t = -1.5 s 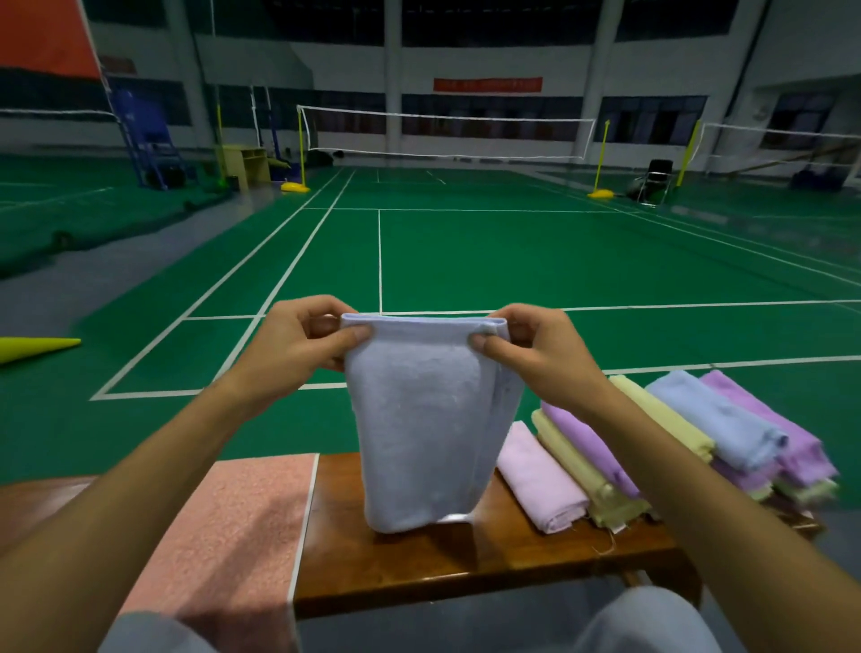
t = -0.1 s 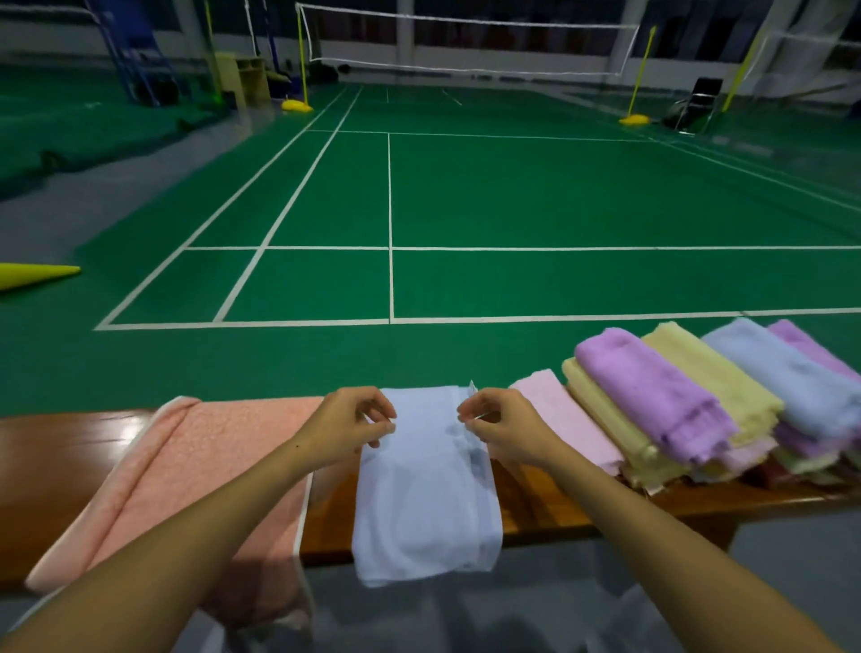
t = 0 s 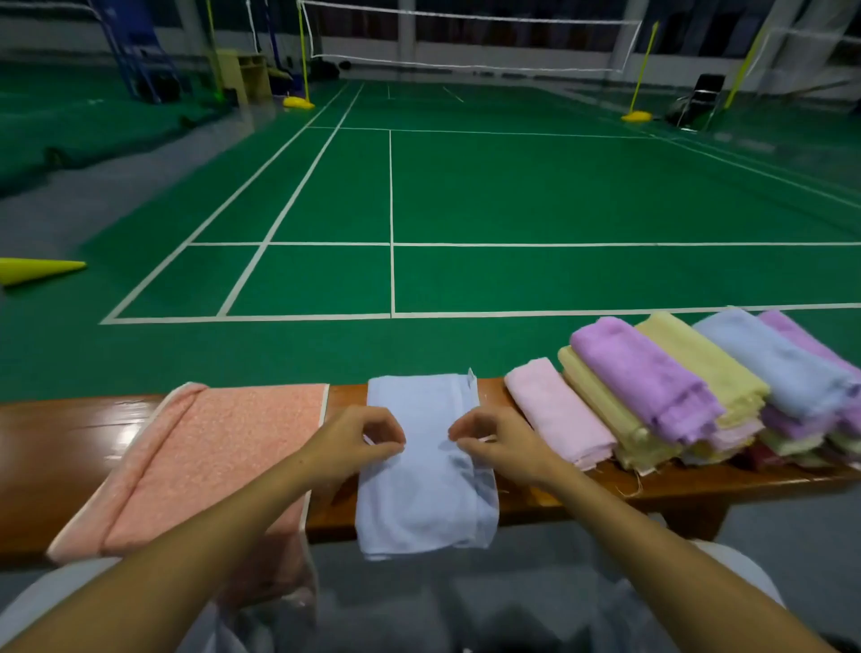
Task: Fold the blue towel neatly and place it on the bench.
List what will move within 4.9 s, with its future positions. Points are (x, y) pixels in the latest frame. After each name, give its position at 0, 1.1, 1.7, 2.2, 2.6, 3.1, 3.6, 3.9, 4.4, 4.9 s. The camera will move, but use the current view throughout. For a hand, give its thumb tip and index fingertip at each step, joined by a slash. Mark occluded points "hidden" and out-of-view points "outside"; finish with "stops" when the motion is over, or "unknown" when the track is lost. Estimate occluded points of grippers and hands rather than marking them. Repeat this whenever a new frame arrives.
light blue towel: (425, 464) (431, 455) (429, 441) (436, 462) (425, 444) (421, 437) (417, 429) (418, 449) (412, 451) (416, 463)
left hand: (396, 449)/(400, 445) (406, 503)/(415, 492) (400, 460)/(398, 468) (389, 443)/(370, 460) (384, 408)/(374, 392) (414, 489)/(408, 459) (394, 454)/(397, 452) (381, 438)/(385, 438) (391, 433)/(389, 423) (389, 445)/(375, 420)
right hand: (462, 442)/(453, 436) (449, 519)/(447, 491) (484, 495)/(476, 486) (475, 435)/(475, 427) (470, 390)/(473, 373) (443, 477)/(437, 443) (449, 469)/(445, 447) (454, 444)/(459, 435) (435, 444)/(428, 415) (443, 461)/(447, 433)

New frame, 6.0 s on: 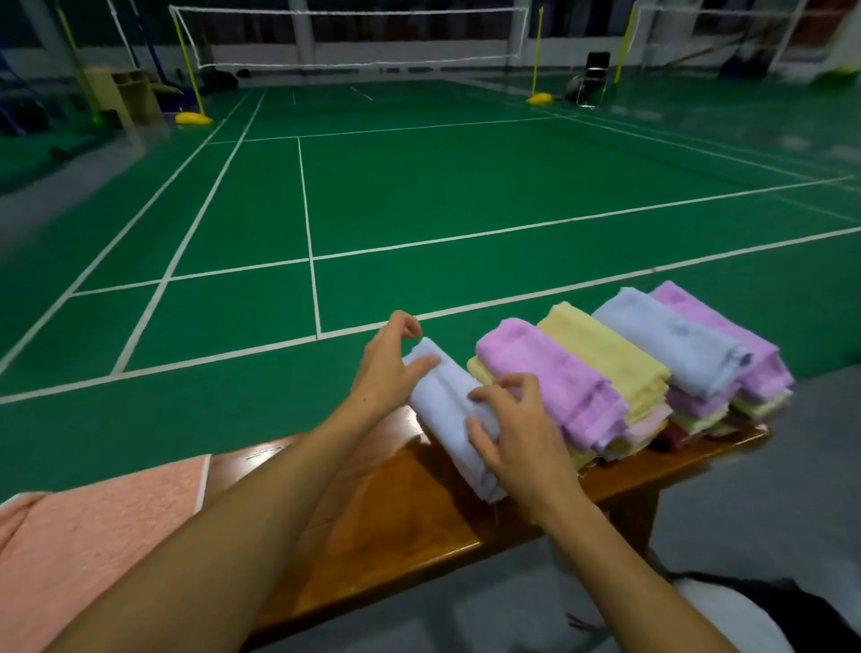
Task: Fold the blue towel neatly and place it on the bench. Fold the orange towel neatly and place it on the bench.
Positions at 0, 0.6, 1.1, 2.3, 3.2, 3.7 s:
light blue towel: (455, 417) (458, 419) (480, 413) stops
orange patterned towel: (87, 545) (87, 545) (87, 545) (266, 560) (278, 518) (220, 445)
left hand: (433, 359)/(421, 338) (417, 387)/(416, 382) (137, 495)/(143, 490) (136, 516)/(120, 506) (79, 433)/(82, 384) outside
right hand: (472, 422)/(476, 399) (487, 415)/(489, 408) (285, 490)/(283, 482) (363, 457)/(370, 441) (385, 366)/(391, 317) (395, 283)/(429, 296)

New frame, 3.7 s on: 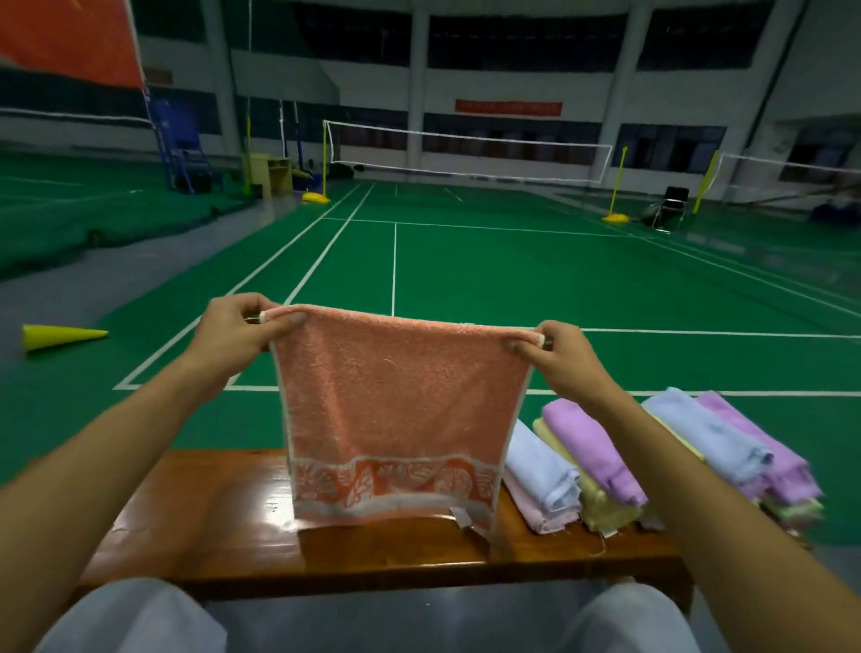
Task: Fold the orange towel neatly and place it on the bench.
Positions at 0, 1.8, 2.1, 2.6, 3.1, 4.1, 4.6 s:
orange patterned towel: (397, 415) (378, 513) (377, 503) (376, 501) (376, 501) (367, 498) (405, 425)
left hand: (304, 319)/(286, 325) (406, 472)/(408, 470) (430, 490)/(448, 467) (417, 477)/(411, 475) (415, 492)/(394, 489) (409, 489)/(379, 495) (378, 349)/(353, 359)
right hand: (510, 344)/(530, 355) (450, 482)/(459, 472) (424, 485)/(431, 463) (460, 510)/(464, 514) (438, 467)/(431, 463) (397, 456)/(395, 453) (440, 353)/(439, 350)

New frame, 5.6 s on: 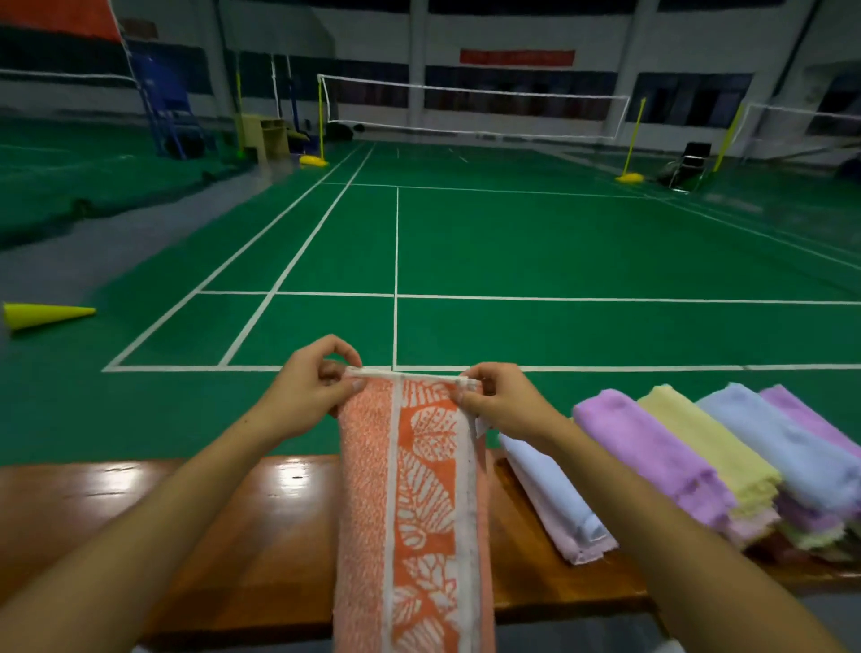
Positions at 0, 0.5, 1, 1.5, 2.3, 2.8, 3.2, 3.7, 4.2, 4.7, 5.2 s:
orange patterned towel: (414, 512) (403, 532) (404, 558) (407, 553) (413, 517) (412, 517) (406, 531) stops
left hand: (359, 384)/(353, 371) (381, 476)/(383, 471) (356, 615)/(356, 592) (362, 628)/(370, 598) (363, 538)/(365, 550) (364, 462)/(358, 462) (393, 531)/(397, 486) (378, 593)/(388, 542) (380, 562)/(385, 528) (381, 490)/(377, 489) (389, 495)/(386, 474)
right hand: (455, 395)/(460, 394) (440, 450)/(438, 451) (455, 599)/(443, 584) (456, 593)/(447, 579) (456, 567)/(447, 544) (467, 461)/(480, 444) (423, 534)/(421, 490) (423, 569)/(425, 525) (439, 541)/(438, 513) (447, 487)/(461, 498) (436, 511)/(440, 476)

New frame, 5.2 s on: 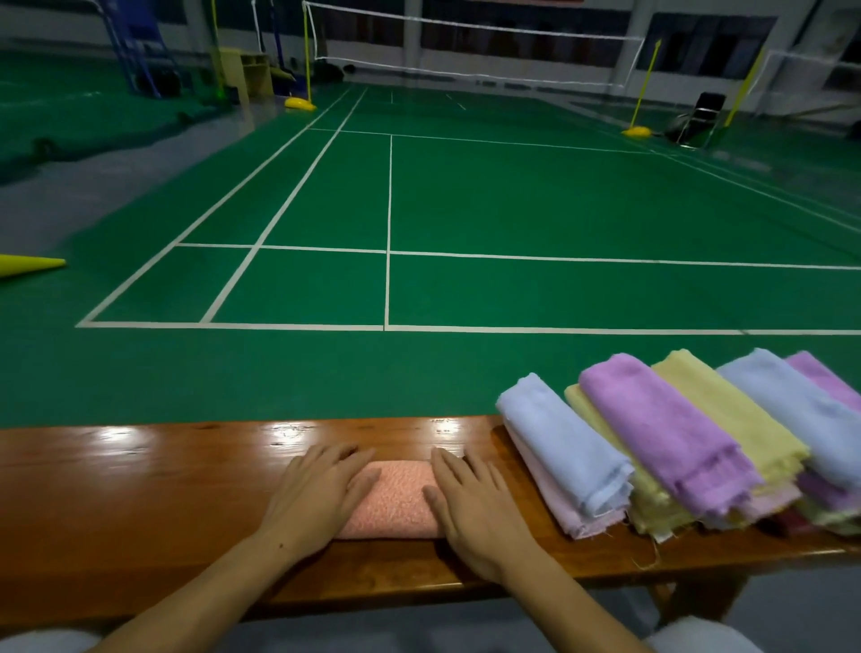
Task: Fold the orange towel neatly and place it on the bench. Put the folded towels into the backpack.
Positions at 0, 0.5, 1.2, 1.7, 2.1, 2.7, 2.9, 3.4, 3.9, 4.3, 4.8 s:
light blue towel: (565, 442) (565, 442) (565, 442) (565, 442) (565, 442) (552, 472) (541, 468) (543, 530) (642, 651) outside outside
orange patterned towel: (396, 499) (398, 501) (525, 444) (582, 432) (579, 421) (596, 430) (595, 446) (592, 503) (704, 630) outside outside
pale pink towel: (562, 505) (562, 505) (562, 505) (562, 505) (562, 505) (554, 499) (542, 486) (582, 562) outside outside outside
left hand: (375, 468)/(373, 443) (384, 465)/(366, 447) (485, 378)/(477, 354) (563, 387)/(556, 385) (553, 376)/(525, 364) (553, 391)/(536, 384) (541, 406)/(529, 400) (556, 468)/(533, 446) (643, 557)/(621, 526) outside outside
right hand: (428, 486)/(433, 446) (421, 504)/(432, 465) (544, 445)/(551, 422) (601, 449)/(619, 457) (604, 433)/(624, 448) (614, 480)/(650, 461) (596, 477)/(648, 466) (611, 504)/(635, 518) (714, 613)/(741, 638) outside outside

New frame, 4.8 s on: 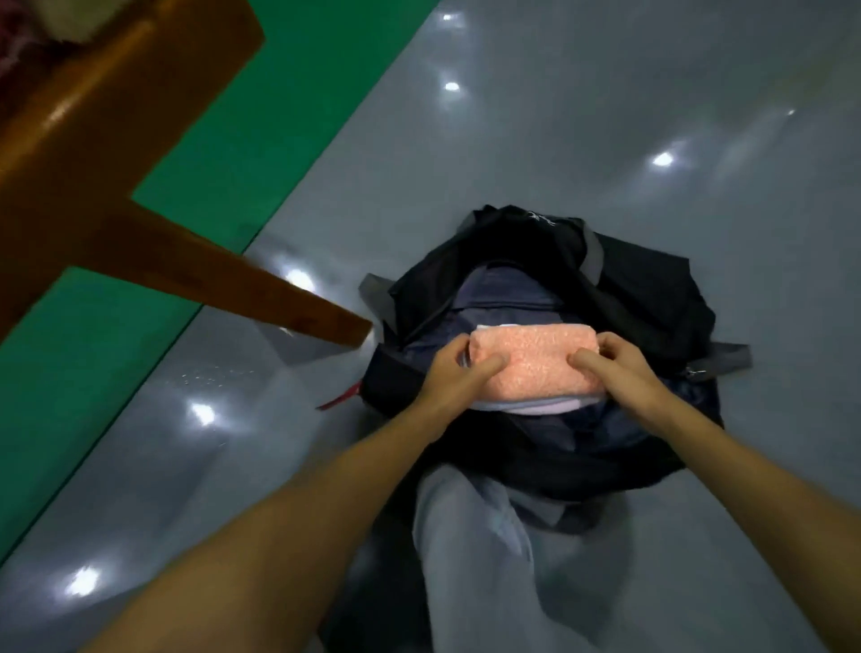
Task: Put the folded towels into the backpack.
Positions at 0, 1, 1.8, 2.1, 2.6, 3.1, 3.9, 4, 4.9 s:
light blue towel: (533, 403) (577, 316) (556, 391) (556, 391) (556, 391) (556, 391) (556, 391) (556, 391) hidden
orange patterned towel: (534, 361) (608, 327) (612, 366) stops
pale pink towel: (541, 409) (581, 380) (555, 368) (555, 368) (555, 368) (555, 368) hidden hidden hidden
stack of purple and yellow towels: outside outside outside outside outside outside hidden outside (544, 320)
left hand: (506, 361)/(491, 360) (597, 348)/(580, 329) outside/(14, 338) unknown
right hand: (569, 359)/(577, 358) (612, 330)/(623, 327) (122, 343)/(195, 251) unknown

